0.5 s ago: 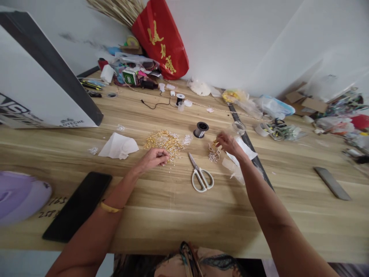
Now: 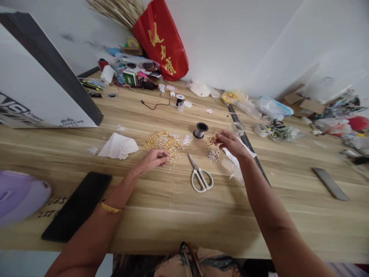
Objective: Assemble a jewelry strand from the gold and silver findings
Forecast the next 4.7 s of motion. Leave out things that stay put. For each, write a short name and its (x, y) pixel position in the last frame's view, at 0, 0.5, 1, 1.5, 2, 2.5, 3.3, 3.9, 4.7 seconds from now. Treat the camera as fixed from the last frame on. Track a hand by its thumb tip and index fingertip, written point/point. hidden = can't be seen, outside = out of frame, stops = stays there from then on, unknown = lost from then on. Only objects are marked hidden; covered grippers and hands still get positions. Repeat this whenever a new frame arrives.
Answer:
gold beaded jewelry strand: (213, 140) (207, 144) (186, 155) (180, 155) (174, 157) (174, 155) (176, 155) (178, 151) (188, 152)
left hand: (171, 159)/(169, 161) (176, 162)/(178, 159) (182, 164)/(182, 162) (176, 157)/(175, 160) (171, 152)/(169, 155) (167, 149)/(166, 152) (166, 148)/(165, 150) (158, 142)/(158, 143) (163, 144)/(162, 146)
right hand: (218, 136)/(218, 138) (209, 141)/(207, 142) (186, 151)/(185, 151) (185, 153)/(186, 153) (182, 162)/(178, 158) (183, 159)/(179, 157) (188, 163)/(190, 165) (196, 162)/(193, 161) (206, 153)/(202, 148)

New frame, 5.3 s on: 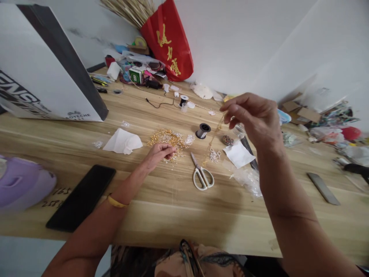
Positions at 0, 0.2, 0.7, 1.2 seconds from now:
gold beaded jewelry strand: (213, 138) (227, 131) (237, 128) (227, 124)
right hand: (231, 107)/(225, 111) (248, 97)/(242, 102) (263, 96)/(259, 102) (251, 104)/(246, 110)

